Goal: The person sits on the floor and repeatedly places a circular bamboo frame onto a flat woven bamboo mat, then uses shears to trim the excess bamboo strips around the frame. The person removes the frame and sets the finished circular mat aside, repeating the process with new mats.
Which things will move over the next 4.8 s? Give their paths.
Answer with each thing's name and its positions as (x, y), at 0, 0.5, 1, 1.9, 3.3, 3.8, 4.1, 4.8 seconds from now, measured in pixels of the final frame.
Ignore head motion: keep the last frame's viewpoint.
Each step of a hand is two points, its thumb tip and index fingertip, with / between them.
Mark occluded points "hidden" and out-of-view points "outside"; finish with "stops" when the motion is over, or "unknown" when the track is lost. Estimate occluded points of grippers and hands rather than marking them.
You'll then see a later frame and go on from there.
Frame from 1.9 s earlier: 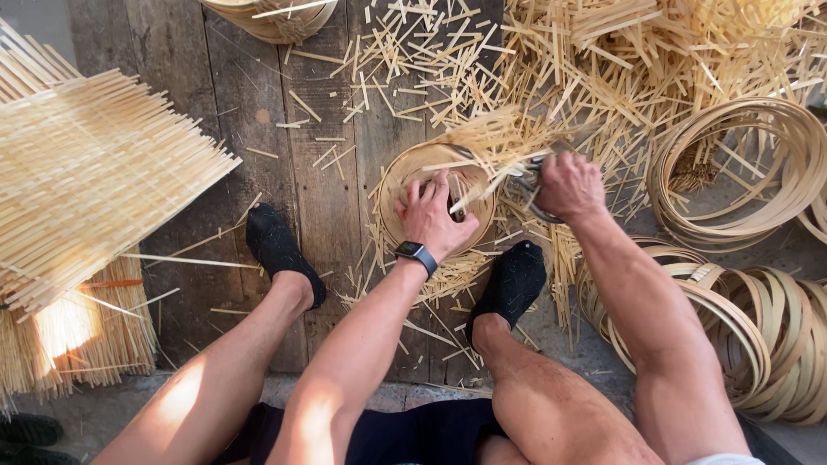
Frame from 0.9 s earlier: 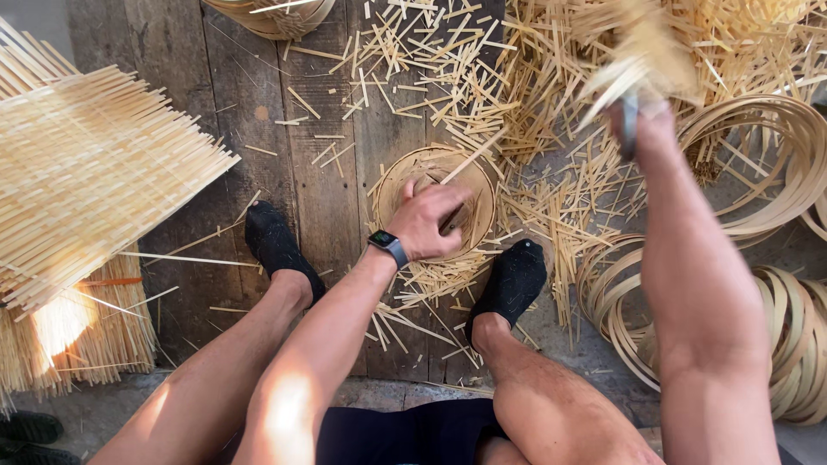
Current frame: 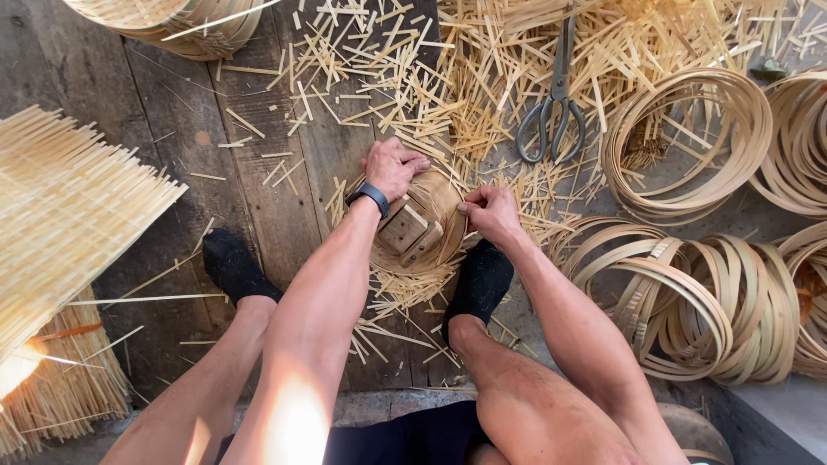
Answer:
round wooden mold with handle: (413, 222) (406, 228) (402, 212) (405, 199) (414, 237) (409, 246) (407, 250) (387, 205)
round woven bamboo tray: (413, 220) (404, 230) (401, 214) (379, 199) (318, 221) (365, 213) (385, 179) outside
left hand: (427, 164)/(423, 162) (362, 213)/(351, 207) (373, 244)/(380, 245) (372, 234)/(355, 202) (257, 162)/(275, 169) (373, 165)/(354, 157) (405, 246)/(416, 226) (174, 18)/(186, 2)
right hand: (459, 206)/(464, 205) (457, 218)/(459, 219) (446, 225)/(446, 234) (423, 237)/(462, 188) (461, 242)/(467, 216) (474, 229)/(460, 227) (466, 234)/(459, 232) (461, 229)/(456, 229)

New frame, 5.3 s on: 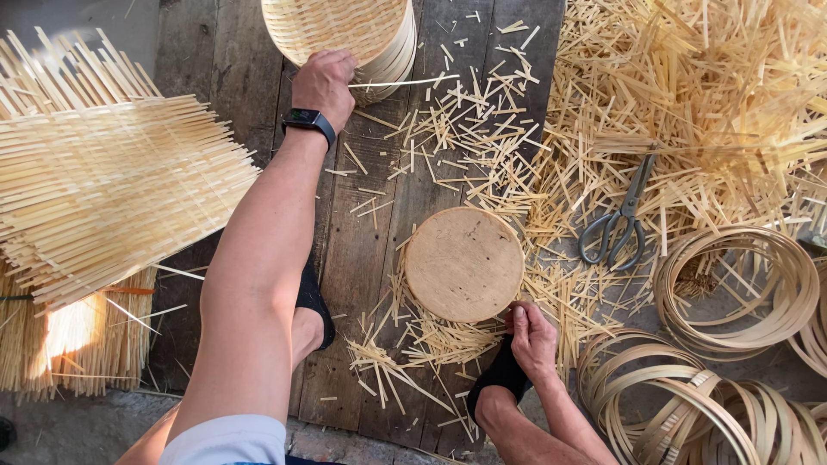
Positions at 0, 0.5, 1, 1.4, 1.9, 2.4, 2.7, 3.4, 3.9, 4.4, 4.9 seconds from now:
round woven bamboo tray: (335, 13) (362, 44) stops
woven bamboo mat: (114, 191) (117, 184) (111, 138) (429, 159) (488, 264) (483, 258) (494, 253) (488, 269) stops
thin bamboo hoop: hidden hidden hidden hidden hidden hidden hidden (817, 287) (824, 329) (823, 358) (665, 346)
thin bamboo hoop: hidden hidden hidden hidden hidden hidden hidden hidden (817, 325) outside outside
left hand: (339, 70)/(354, 60) (223, 221)/(199, 167) (194, 217)/(189, 197) (402, 277)/(422, 256) (461, 305)/(458, 255) (446, 322)/(477, 270) (450, 313)/(482, 270) (450, 313)/(479, 265) (453, 309)/(482, 264) (455, 311)/(485, 266) (544, 245)/(566, 247)
right hand: (518, 309)/(512, 305) (523, 309)/(518, 306) (519, 307)/(517, 302) (568, 285)/(543, 273) (531, 284)/(536, 269) (532, 279)/(534, 267) (541, 274)/(549, 269) (756, 322)/(757, 315) (790, 376)/(806, 368) (806, 380)/(795, 369) outside/(816, 328)

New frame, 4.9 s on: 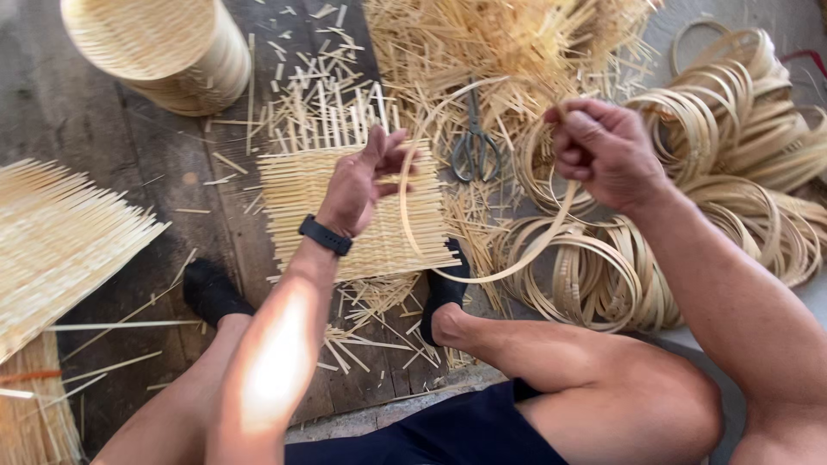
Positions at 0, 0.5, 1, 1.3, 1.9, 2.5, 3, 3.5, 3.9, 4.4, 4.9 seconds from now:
woven bamboo mat: (355, 207) (355, 207) (355, 207) (355, 207) (355, 207) (355, 207) (355, 207) (355, 207) (355, 207) (349, 162) (347, 162)
thin bamboo hoop: (488, 181) (407, 208) (424, 269) (403, 225) (376, 208) (371, 205) (373, 204) (369, 205) (369, 205) (365, 182) (356, 182)
left hand: (373, 139)/(402, 148) (349, 172)/(364, 188) (362, 144)/(372, 211) (329, 150)/(363, 191) (296, 147)/(297, 177) (317, 213)/(311, 201) (317, 211)/(312, 204) (318, 215)/(308, 207) (315, 213)/(308, 209) (352, 142)/(347, 129) (345, 135)/(346, 133)
right hand: (569, 115)/(553, 118) (439, 144)/(432, 133) (385, 209)/(381, 203) (395, 167)/(401, 147) (446, 136)/(446, 166) (422, 192)/(427, 180) (421, 193)/(426, 183) (419, 194)/(425, 183) (419, 193)/(423, 184) (334, 243)/(329, 191) (350, 176)/(345, 150)

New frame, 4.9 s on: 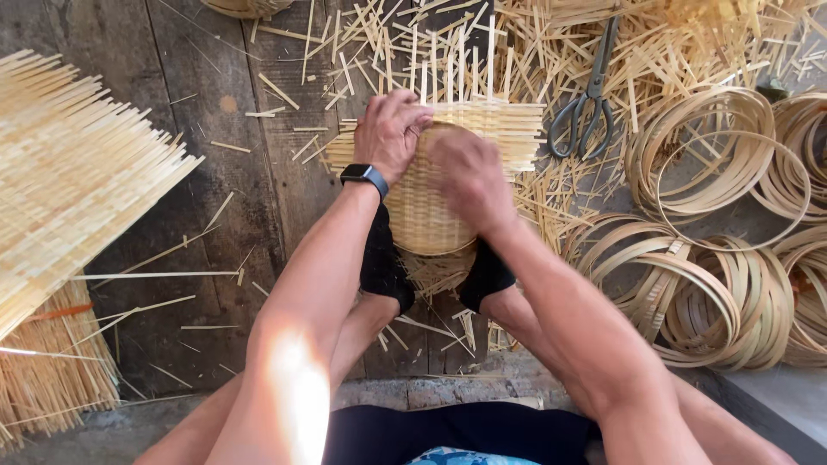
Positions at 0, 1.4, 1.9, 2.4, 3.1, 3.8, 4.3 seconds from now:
large metal shears: (591, 99) (591, 99) (589, 120) (587, 221) (526, 190) (528, 186) (516, 178)
round wooden mold with handle: hidden (466, 186) (457, 203) (443, 191) (450, 195) (454, 209) (449, 216)
woven bamboo mat: (433, 178) (451, 190) (454, 202) (441, 191) (447, 195) (447, 209) (447, 213)
thin bamboo hoop: (433, 189) hidden (457, 203) (443, 191) (450, 195) (452, 209) (449, 214)
left hand: (429, 123)/(429, 118) (457, 247)/(470, 242) (465, 244)/(444, 161) (466, 229)/(428, 146) (479, 218)/(438, 162) (461, 253)/(474, 183) (435, 270)/(484, 209)
right hand: (427, 182)/(428, 149) (701, 188)/(699, 192) (560, 162)/(594, 146) (568, 217)/(575, 222) (529, 205)/(555, 189) (540, 189)/(546, 176) (530, 195)/(554, 192)

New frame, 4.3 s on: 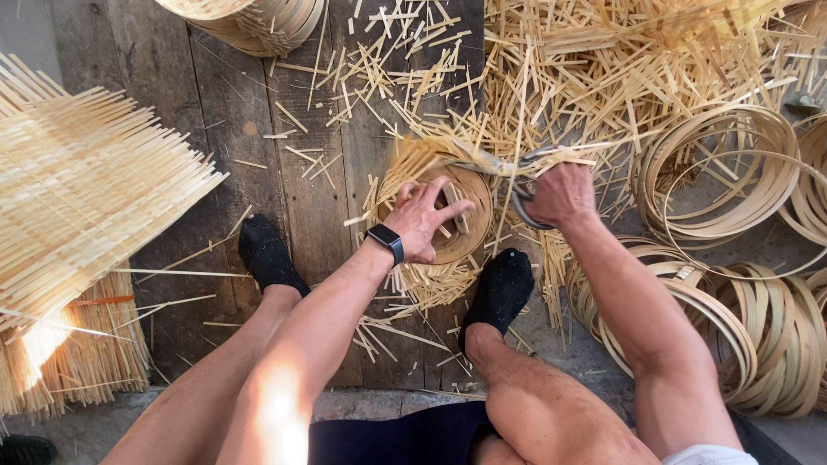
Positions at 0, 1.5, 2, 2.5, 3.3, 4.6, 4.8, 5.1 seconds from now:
large metal shears: (514, 174) (514, 184) (511, 183) (516, 183) (509, 200) (558, 158) (582, 218) (598, 150)
woven bamboo mat: (437, 207) (431, 218) (432, 215) (431, 218) (426, 218) (432, 222) stops
thin bamboo hoop: (437, 207) (431, 218) (432, 215) (431, 218) (426, 218) (432, 222) stops
left hand: (422, 260)/(471, 203) (444, 262)/(421, 177) (448, 244)/(403, 185) (430, 253)/(424, 180) (464, 223)/(432, 181) (452, 255)/(471, 211) (437, 188)/(420, 155) (439, 194)/(429, 169)
right hand: (530, 191)/(555, 189) (532, 188)/(540, 167) (529, 189)/(549, 175) (524, 196)/(543, 181) (523, 220)/(549, 204) (558, 180)/(580, 190) (568, 240)/(580, 241) (581, 163)/(608, 166)

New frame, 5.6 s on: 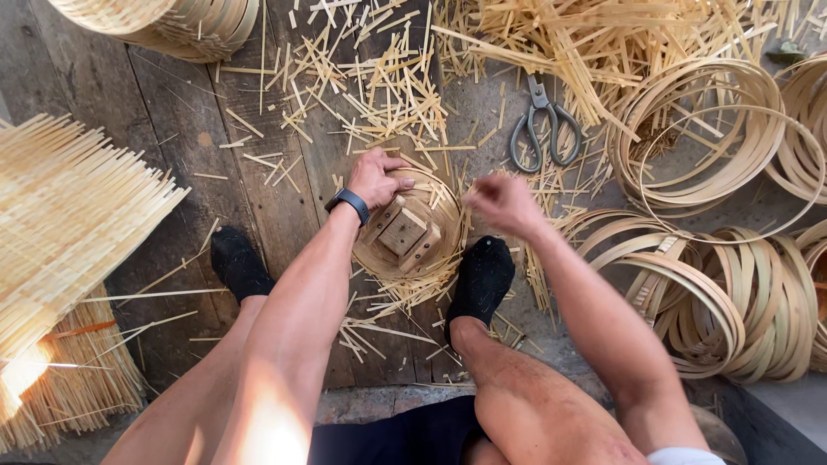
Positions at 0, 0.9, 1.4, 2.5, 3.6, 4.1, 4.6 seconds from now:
round wooden mold with handle: (407, 225) (406, 232) (403, 207) (450, 210) (502, 197) (487, 198) (436, 199)
woven bamboo mat: (407, 225) (406, 233) (402, 208) (378, 201) outside outside outside
thin bamboo hoop: (407, 225) (406, 233) (402, 208) (378, 201) outside outside outside
left hand: (411, 184)/(404, 164) (356, 225)/(345, 217) (359, 229)/(366, 231) (314, 189)/(341, 218) (141, 22)/(158, 5) (156, 21)/(168, 3) (290, 111)/(253, 69)
right hand: (472, 200)/(486, 196) (460, 226)/(464, 220) (455, 232)/(451, 234) (474, 206)/(460, 193) (525, 201)/(506, 190) (508, 196)/(497, 186) (461, 199)/(451, 188)

